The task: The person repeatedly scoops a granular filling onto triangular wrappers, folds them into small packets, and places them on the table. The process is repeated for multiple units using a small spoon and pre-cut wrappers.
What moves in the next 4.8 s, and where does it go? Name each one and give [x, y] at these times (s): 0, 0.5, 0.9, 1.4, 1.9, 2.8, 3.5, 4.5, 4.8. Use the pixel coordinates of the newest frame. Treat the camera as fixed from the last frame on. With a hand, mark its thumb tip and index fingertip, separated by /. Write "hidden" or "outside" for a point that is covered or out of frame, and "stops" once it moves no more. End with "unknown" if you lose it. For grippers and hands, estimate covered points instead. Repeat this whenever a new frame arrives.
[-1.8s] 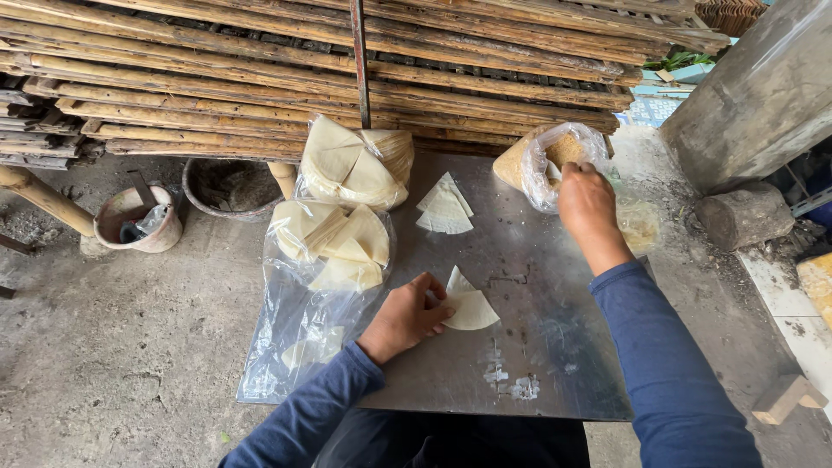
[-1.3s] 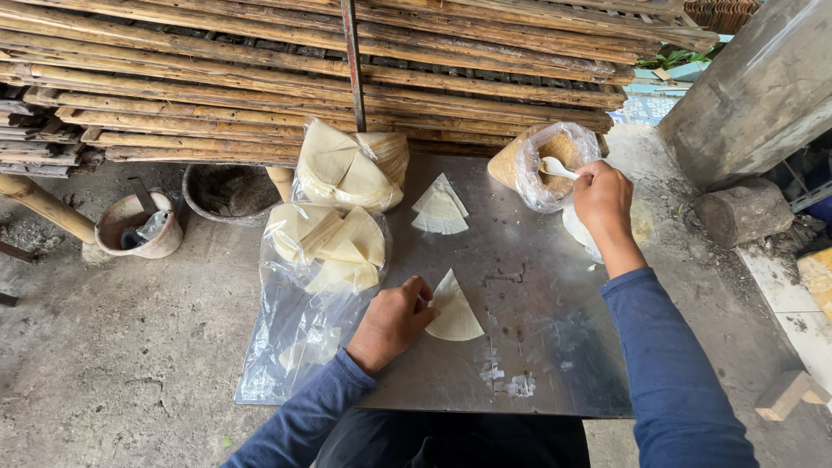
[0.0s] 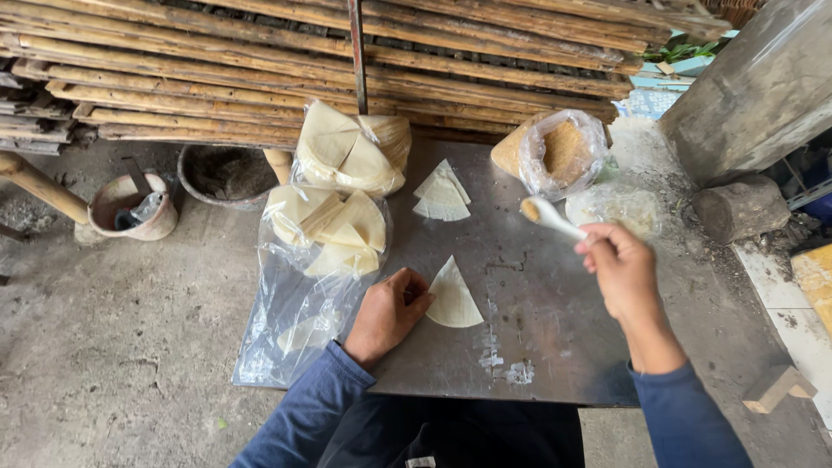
white plastic spoon: [554, 218] [468, 300] [466, 303] [469, 301] [580, 189] [546, 168] stops
left hand: [431, 298]/[421, 289] [428, 300]/[419, 289] [425, 300]/[419, 290] [425, 300]/[422, 291] [427, 298]/[423, 291] [434, 309]/[431, 299] [436, 312]/[433, 303] [441, 337]/[441, 312] [441, 324]/[440, 306]
right hand: [591, 240]/[580, 234] [511, 314]/[499, 297] [508, 328]/[496, 308] [505, 328]/[497, 310] [609, 226]/[609, 213] [475, 324]/[472, 313] [474, 314]/[464, 306] [457, 328]/[452, 315] [454, 331]/[453, 311]

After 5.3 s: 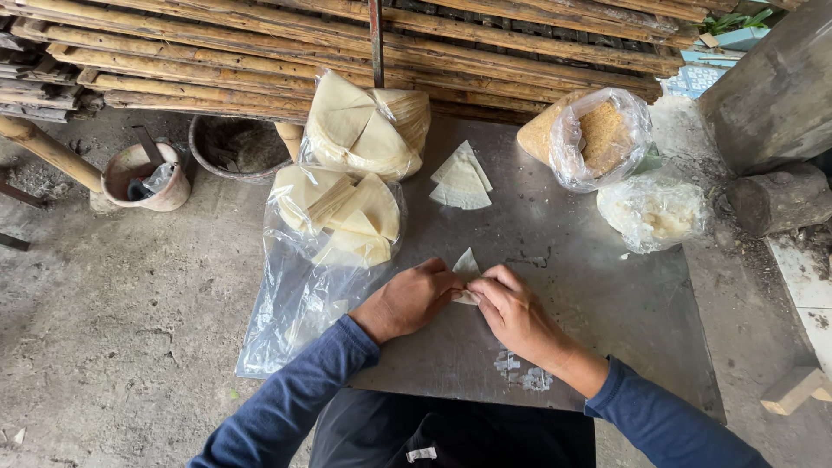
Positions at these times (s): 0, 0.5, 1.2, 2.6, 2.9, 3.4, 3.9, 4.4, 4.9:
triangular pastry wrapper: [465, 279] [465, 277] [467, 273] [467, 269] [464, 265] [469, 265] [468, 261] [465, 244] [473, 246]
left hand: [454, 296]/[459, 289] [455, 288]/[455, 278] [460, 288]/[459, 282] [460, 273]/[457, 268] [460, 273]/[460, 267] [464, 271]/[459, 262] [460, 262]/[461, 254] [450, 252]/[454, 225] [461, 249]/[462, 238]
right hand: [476, 295]/[473, 285] [468, 303]/[469, 293] [465, 299]/[469, 290] [467, 290]/[471, 278] [468, 279]/[471, 271] [474, 273]/[476, 266] [476, 273]/[475, 261] [463, 266]/[470, 226] [474, 255]/[479, 242]

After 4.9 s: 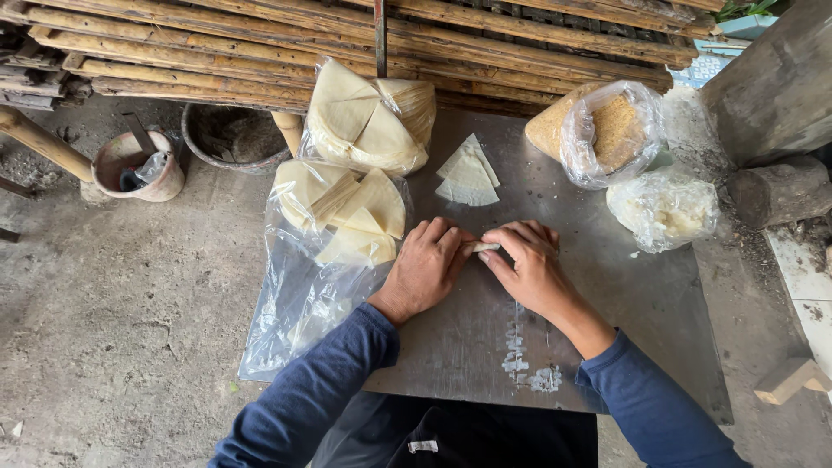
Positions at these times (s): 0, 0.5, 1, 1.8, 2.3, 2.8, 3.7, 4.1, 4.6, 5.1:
white plastic spoon: hidden hidden hidden hidden hidden hidden [597, 134] [601, 138] [604, 150] [643, 145]
triangular pastry wrapper: [481, 246] outside hidden hidden hidden hidden hidden hidden hidden hidden
triangular pastry wrapper: [468, 185] [468, 185] [468, 185] [470, 169] [504, 149] [506, 220] [507, 264] stops
left hand: [469, 249]/[470, 238] [453, 227]/[454, 219] [447, 222]/[447, 209] [448, 189]/[444, 183] [450, 194]/[448, 179] [477, 221]/[473, 225] [486, 265]/[479, 253] [485, 269]/[480, 254] stops
right hand: [482, 254]/[487, 240] outside/[474, 467] [471, 439]/[465, 419] [468, 206]/[470, 190] [518, 140]/[518, 137] [515, 240]/[509, 227] [585, 157]/[596, 158] [610, 153]/[618, 149] [632, 150]/[625, 150] [680, 166]/[668, 160]

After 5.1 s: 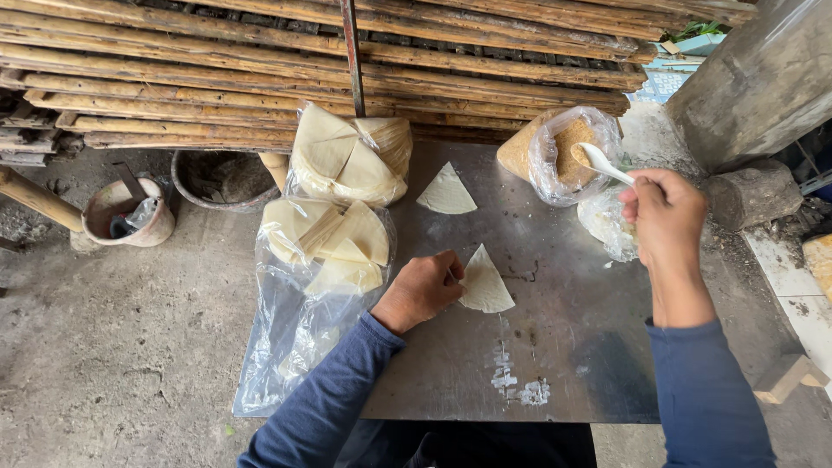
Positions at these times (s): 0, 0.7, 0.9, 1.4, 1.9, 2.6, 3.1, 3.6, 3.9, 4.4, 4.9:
white plastic spoon: [603, 164] [501, 284] [496, 283] [493, 285] [582, 167] [571, 165] stops
left hand: [461, 289]/[456, 276] [454, 290]/[451, 273] [455, 291]/[450, 274] [454, 290]/[450, 276] [459, 287]/[458, 275] [467, 295]/[465, 281] [466, 299]/[470, 289] [468, 300]/[472, 288] [471, 301]/[472, 286] [472, 310]/[475, 289] [476, 299]/[474, 281]
right hand: [638, 181]/[627, 176] [542, 304]/[528, 283] [543, 307]/[530, 283] [537, 309]/[529, 287] [604, 182]/[608, 172] [502, 302]/[503, 298] [505, 304]/[503, 294] [491, 298]/[493, 283] [487, 303]/[487, 288] [490, 302]/[487, 293] [490, 290]/[489, 281]

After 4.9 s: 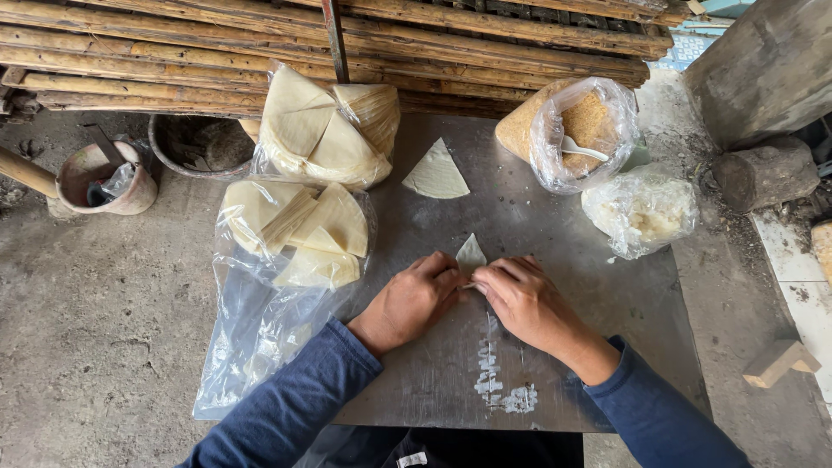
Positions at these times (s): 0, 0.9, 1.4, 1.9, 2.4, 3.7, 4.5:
triangular pastry wrapper: [471, 264] [469, 259] [468, 256] [468, 256] [469, 255] [469, 247] [471, 226]
left hand: [465, 299]/[464, 278] [454, 279]/[454, 266] [460, 275]/[453, 267] [458, 267]/[453, 257] [461, 265]/[456, 258] [460, 252]/[460, 242] [451, 242]/[453, 222]
right hand: [482, 287]/[480, 277] [470, 290]/[472, 279] [468, 287]/[473, 279] [471, 281]/[475, 268] [471, 274]/[475, 265] [479, 255]/[478, 239] [482, 243]/[481, 212]

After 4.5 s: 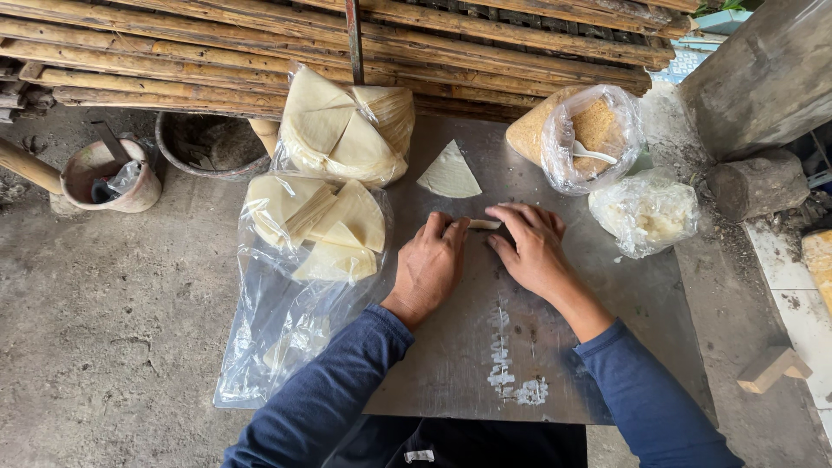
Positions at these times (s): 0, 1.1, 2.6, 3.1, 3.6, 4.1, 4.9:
white plastic spoon: [591, 153] [591, 153] [591, 153] [591, 153] [590, 149] [580, 153] [606, 162]
triangular pastry wrapper: [450, 175] [450, 175] [458, 146] [472, 254] [477, 267] stops
left hand: [463, 238]/[465, 219] [449, 220]/[451, 206] [418, 208]/[412, 183] [445, 232]/[442, 231] [452, 274]/[440, 263] stops
right hand: [492, 240]/[491, 210] [464, 393]/[468, 383] [470, 141]/[471, 138] [480, 279]/[478, 275] [606, 151]/[617, 144] [591, 158]/[598, 159] [639, 176]/[630, 177]

